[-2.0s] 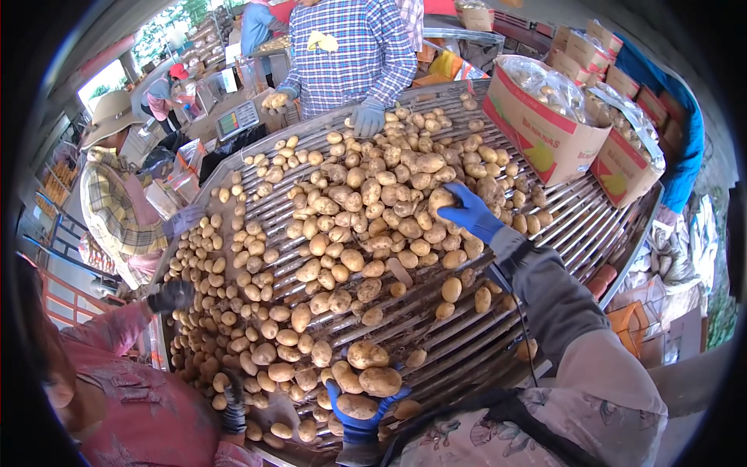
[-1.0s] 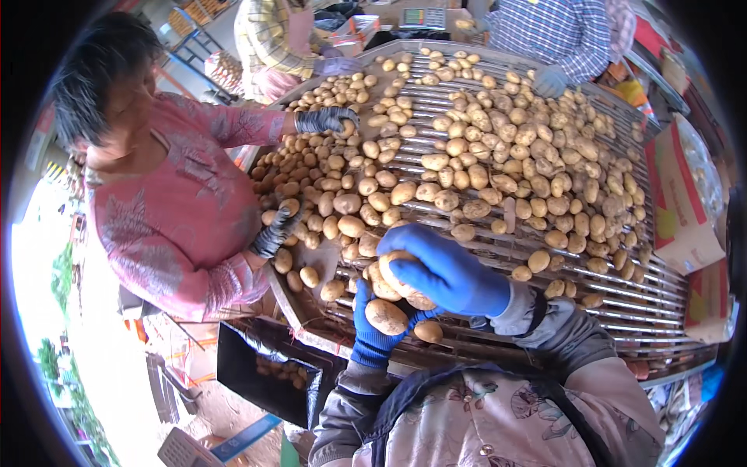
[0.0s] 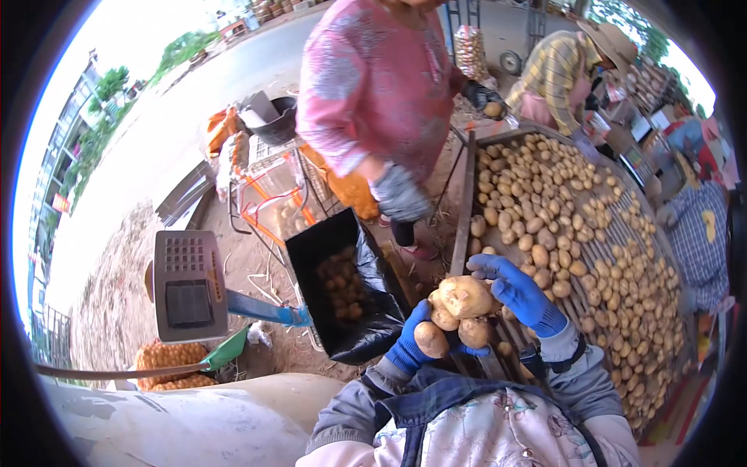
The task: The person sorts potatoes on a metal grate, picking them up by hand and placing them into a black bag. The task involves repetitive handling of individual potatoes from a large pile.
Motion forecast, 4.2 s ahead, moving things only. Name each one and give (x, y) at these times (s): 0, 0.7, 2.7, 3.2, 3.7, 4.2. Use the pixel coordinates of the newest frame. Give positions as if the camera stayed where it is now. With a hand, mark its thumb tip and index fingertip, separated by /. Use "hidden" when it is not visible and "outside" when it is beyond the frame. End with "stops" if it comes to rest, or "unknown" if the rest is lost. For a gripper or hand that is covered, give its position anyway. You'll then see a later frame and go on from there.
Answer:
handful of large potatoes: (453, 320) (256, 179) hidden hidden hidden hidden
left hand: (424, 296)/(462, 291) (244, 182)/(259, 176) (547, 401)/(557, 392) (525, 393)/(551, 382) (532, 293)/(548, 280) (545, 349)/(570, 330)
right hand: (491, 286)/(476, 262) (478, 275)/(472, 260) (587, 415)/(588, 407) (585, 399)/(608, 378) (572, 329)/(586, 311) (595, 309)/(610, 289)

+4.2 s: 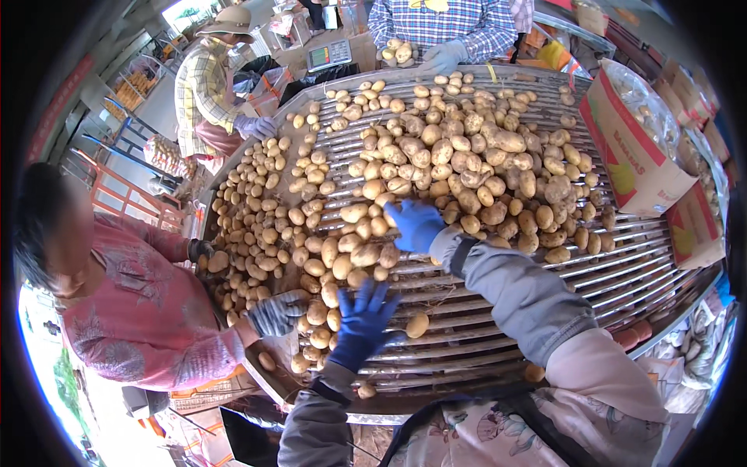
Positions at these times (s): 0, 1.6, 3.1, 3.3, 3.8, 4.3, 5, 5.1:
handful of yellow potatoes: hidden (336, 360) (382, 378) (381, 380) (380, 377) (383, 376) (421, 364) (419, 362)
left hand: (403, 334)/(399, 294) (323, 363)/(338, 342) (364, 370)/(375, 350) (361, 368)/(373, 351) (356, 366)/(373, 349) (364, 362)/(377, 346) (400, 350)/(396, 331) (403, 351)/(396, 330)
right hand: (400, 240)/(389, 207) (316, 305)/(306, 290) (481, 229)/(490, 190) (461, 275)/(458, 232) (444, 222)/(433, 208) (444, 303)/(445, 306) (410, 380)/(393, 334) (411, 381)/(392, 335)

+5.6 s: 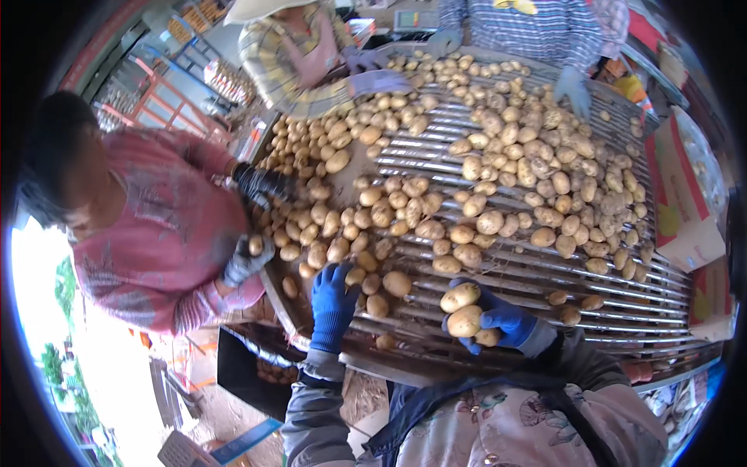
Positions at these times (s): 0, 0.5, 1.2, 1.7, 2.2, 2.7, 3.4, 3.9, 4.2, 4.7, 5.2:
handful of yellow potatoes: (466, 314) (484, 303) (505, 347) (509, 377) (602, 357) (641, 417) hidden hidden hidden hidden hidden
left hand: (359, 285)/(352, 266) (414, 298)/(420, 286) (467, 326)/(469, 312) (479, 364)/(487, 345) (499, 322)/(502, 307) (556, 305)/(549, 319) (565, 327)/(560, 315) (510, 338)/(514, 328) (460, 322)/(469, 319) (469, 309)/(480, 309) (454, 308)/(465, 307)
right hand: (482, 324)/(454, 290) (495, 311)/(470, 279) (518, 353)/(481, 330) (520, 375)/(494, 351) (612, 355)/(599, 335) (645, 426)/(648, 409) (613, 447)/(609, 445) (676, 343)/(675, 332) (622, 272)/(633, 252) (560, 283)/(575, 252) (609, 210)/(607, 185)

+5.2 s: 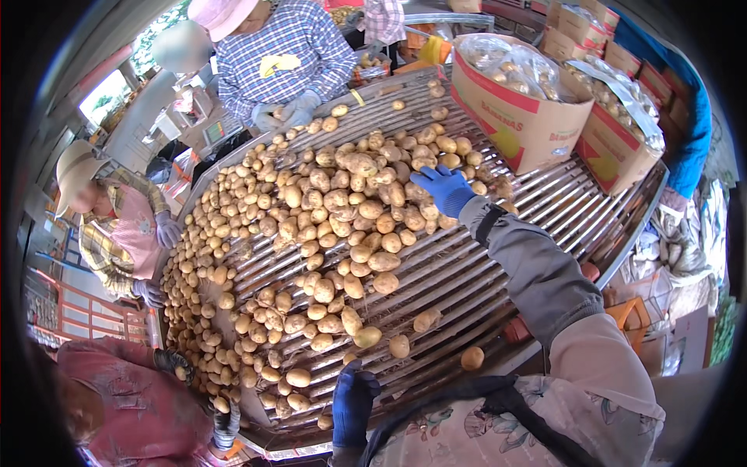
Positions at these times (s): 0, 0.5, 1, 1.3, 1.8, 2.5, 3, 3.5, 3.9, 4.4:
long muddy potato: hidden (366, 318) (340, 354) (349, 362) (379, 378) (400, 377) stops
blemished yellow potato: hidden hidden hidden hidden (375, 282) (353, 336) (366, 353) (353, 358) (351, 365) (344, 373)
left hand: (347, 370)/(359, 362) (346, 337)/(355, 323) (299, 341)/(329, 335) (312, 344)/(336, 343) (356, 353)/(371, 342) (338, 344)/(351, 320) (343, 341)/(376, 348) (329, 345)/(365, 353) (330, 360)/(353, 350) (334, 368)/(337, 357)
right hand: (433, 192)/(415, 174) (376, 321)/(361, 302) (371, 180)/(355, 154) (364, 178)/(353, 157) (377, 264)/(365, 282) (361, 311)/(357, 313) (352, 330)/(361, 330) (351, 354)/(355, 339) (362, 328)/(356, 316) (378, 300)/(378, 281)

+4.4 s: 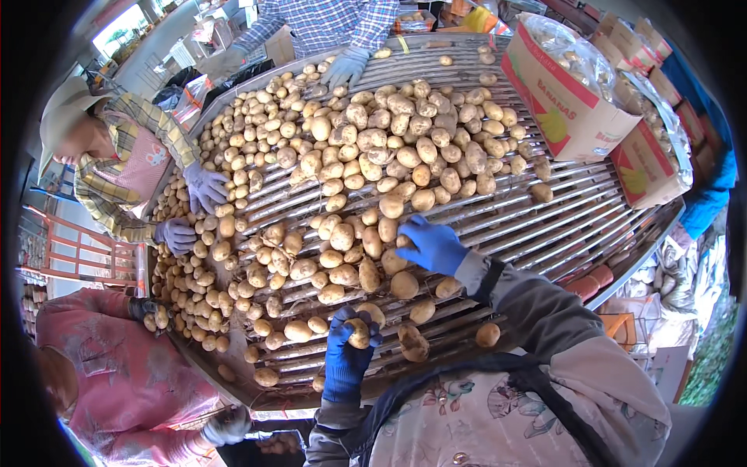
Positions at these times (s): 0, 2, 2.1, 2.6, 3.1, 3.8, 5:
pair of potatoes: hidden (489, 281) (491, 281) (567, 286) (604, 285) (610, 282) hidden
handful of oblong potatoes: hidden hidden hidden hidden (463, 158) (512, 240) (477, 304)
left hand: (347, 327)/(351, 314) (376, 289)/(384, 281) (380, 287)/(388, 278) (460, 179)/(440, 153) (471, 169)/(455, 149) (511, 212)/(523, 223) (480, 300)/(478, 286)
right hand: (401, 255)/(404, 235) (495, 262)/(469, 275) (498, 263)/(473, 275) (575, 277)/(548, 273) (612, 280)/(599, 275) (627, 279)/(606, 267) (532, 307)/(521, 273)

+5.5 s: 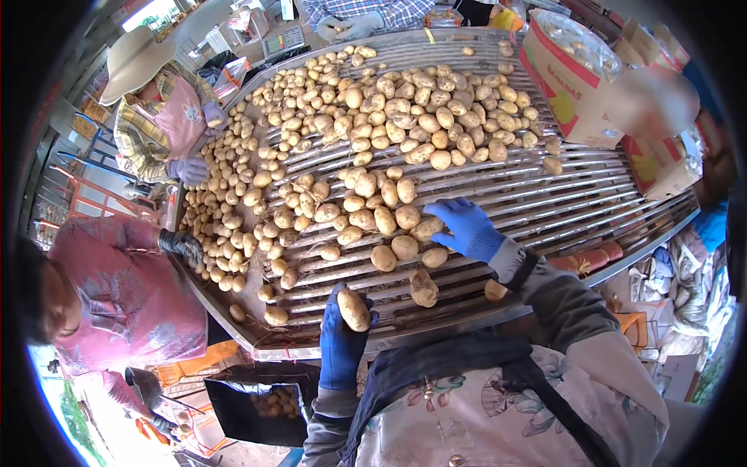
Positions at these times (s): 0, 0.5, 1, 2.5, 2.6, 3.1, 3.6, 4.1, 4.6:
handful of oblong potatoes: (354, 309) (343, 323) (375, 318) (368, 310) (361, 310) (353, 319) (347, 334) (300, 370) (253, 413)
round potato: (383, 258) (383, 258) (383, 258) (383, 258) (383, 258) (378, 253) (325, 302) (274, 345) (271, 333)
left hand: (374, 311)/(355, 291) (320, 305)/(339, 300) (342, 308)/(370, 288) (322, 313)/(358, 292) (317, 316)/(354, 293) (311, 320)/(339, 287) (309, 339)/(339, 299) (269, 381)/(286, 335) (239, 432)/(229, 401)
right hand: (435, 237)/(429, 211) (416, 225)/(403, 219) (378, 297)/(357, 278) (371, 269)/(365, 255) (377, 242)/(372, 222) (387, 264)/(368, 240) (341, 308)/(313, 291) (289, 356)/(261, 341) (256, 320)/(260, 326)

